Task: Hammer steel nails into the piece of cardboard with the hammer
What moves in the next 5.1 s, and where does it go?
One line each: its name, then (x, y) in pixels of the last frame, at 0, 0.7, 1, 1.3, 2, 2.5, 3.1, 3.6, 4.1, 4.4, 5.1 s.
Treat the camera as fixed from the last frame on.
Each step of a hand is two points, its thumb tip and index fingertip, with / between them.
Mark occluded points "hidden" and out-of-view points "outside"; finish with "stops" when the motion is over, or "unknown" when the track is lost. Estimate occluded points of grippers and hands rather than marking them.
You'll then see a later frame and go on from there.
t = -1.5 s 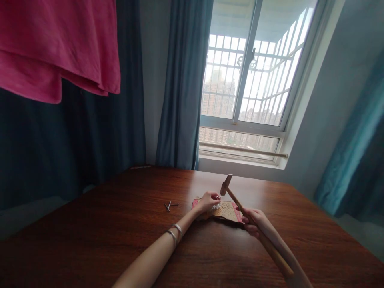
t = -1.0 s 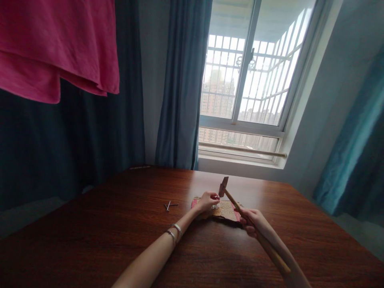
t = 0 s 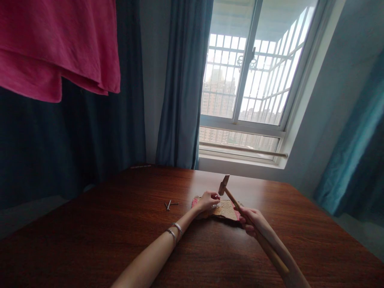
wooden-handled hammer: (243, 214) (254, 216) (256, 218) (256, 219) (255, 221) stops
steel nail: (169, 205) (169, 205) (169, 205) (169, 205) hidden hidden (183, 193) (217, 213) (220, 215) (220, 215) (223, 199)
left hand: (219, 202)/(220, 201) (219, 202)/(220, 201) (219, 202)/(220, 200) (219, 202)/(220, 194) (202, 186)/(202, 187) (170, 207)/(166, 209) (183, 195)/(181, 197) (216, 217)/(215, 220) (221, 222)/(221, 224) (221, 222)/(221, 225) (215, 214)/(215, 220)
right hand: (240, 207)/(234, 210) (249, 210)/(248, 214) (252, 212)/(251, 216) (252, 214)/(250, 216) (253, 218)/(254, 218) (253, 219)/(254, 220) (248, 210)/(247, 207) (226, 215)/(222, 212) (222, 218)/(220, 217) (223, 218)/(220, 217) (223, 196)/(222, 195)

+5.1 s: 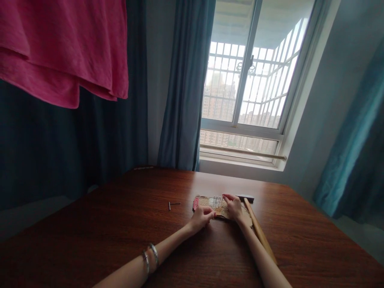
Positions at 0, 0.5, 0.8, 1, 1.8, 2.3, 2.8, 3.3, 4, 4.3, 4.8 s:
wooden-handled hammer: (255, 222) (255, 222) (255, 222) (255, 222) (255, 222) (255, 222) (255, 222) (256, 221) (245, 211) stops
left hand: (216, 212)/(215, 218) (215, 213)/(215, 219) (215, 212)/(215, 218) (212, 203)/(211, 206) (222, 199)/(221, 198) stops
right hand: (223, 196)/(222, 195) (223, 197)/(221, 196) (223, 198)/(221, 197) (222, 198)/(221, 198) (222, 201)/(220, 202) (222, 201)/(219, 202) (253, 210)/(252, 209) (255, 217)/(256, 221) (244, 206)/(241, 212) (244, 207)/(240, 211) (243, 207)/(245, 218)

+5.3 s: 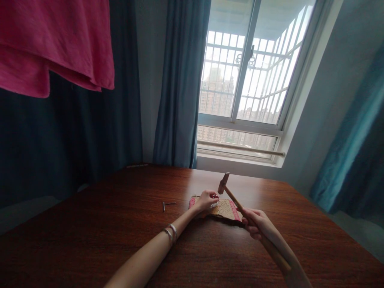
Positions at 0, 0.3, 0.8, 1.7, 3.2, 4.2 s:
wooden-handled hammer: (244, 214) (245, 214) (244, 214) (245, 214) (254, 222) (251, 222)
left hand: (219, 200)/(218, 199) (218, 200)/(218, 199) (218, 200)/(218, 199) (218, 200)/(218, 199) (218, 200)/(218, 199) (207, 184)/(207, 188)
right hand: (243, 209)/(244, 219) (244, 208)/(245, 219) (244, 208)/(244, 219) (243, 208)/(244, 220) (249, 216)/(247, 216) (248, 220)/(249, 220)

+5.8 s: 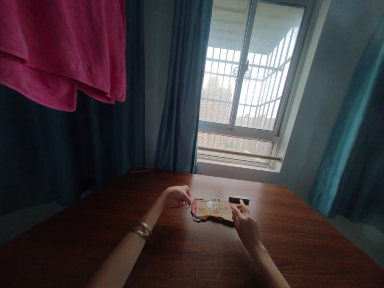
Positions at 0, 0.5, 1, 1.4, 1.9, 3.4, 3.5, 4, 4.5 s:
wooden-handled hammer: (250, 223) (250, 223) (250, 223) (250, 223) (250, 223) (250, 223) (250, 223) (250, 220) (247, 214)
steel nail: (188, 204) (205, 211) (214, 205) (223, 201) (221, 202) stops
left hand: (190, 205)/(188, 206) (204, 217)/(203, 219) (207, 206)/(205, 209) (210, 201)/(208, 205) (208, 201)/(207, 205) (221, 201)/(221, 201) stops
right hand: (236, 213)/(231, 208) (210, 216)/(207, 214) (218, 208)/(214, 208) (225, 197)/(222, 198) (222, 201)/(220, 202) (230, 202)/(228, 200) (238, 203)/(236, 200) (249, 217)/(249, 221) (243, 204)/(239, 208)

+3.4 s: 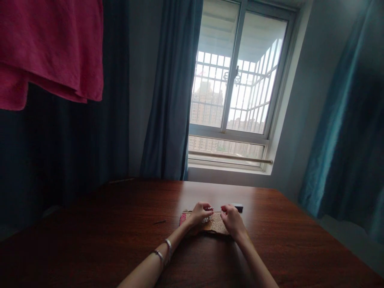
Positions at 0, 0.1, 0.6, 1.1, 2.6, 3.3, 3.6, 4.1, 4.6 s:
wooden-handled hammer: (243, 232) (243, 232) (245, 231) (242, 226) (238, 226) stops
right hand: (223, 212)/(221, 210) (231, 214)/(229, 210) (244, 229)/(244, 232) (237, 215)/(233, 219) (233, 218)/(234, 227) stops

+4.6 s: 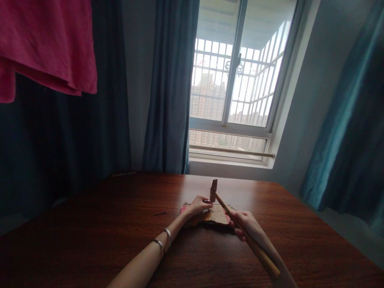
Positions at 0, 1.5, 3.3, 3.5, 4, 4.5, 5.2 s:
wooden-handled hammer: (236, 220) (242, 218) (248, 226) stops
steel nail: (160, 214) (160, 214) (159, 213) (172, 205) (214, 206) (221, 213) (214, 207)
left hand: (213, 206)/(213, 207) (213, 206)/(213, 206) (167, 213)/(166, 207) (171, 208)/(171, 208) (212, 207)/(214, 207) (219, 208)/(220, 209) (195, 193)/(197, 193)
right hand: (231, 210)/(231, 219) (236, 211)/(237, 216) (244, 222)/(245, 220) (245, 213)/(246, 210) (224, 214)/(221, 210) (222, 212)/(219, 208) (215, 202)/(214, 202)

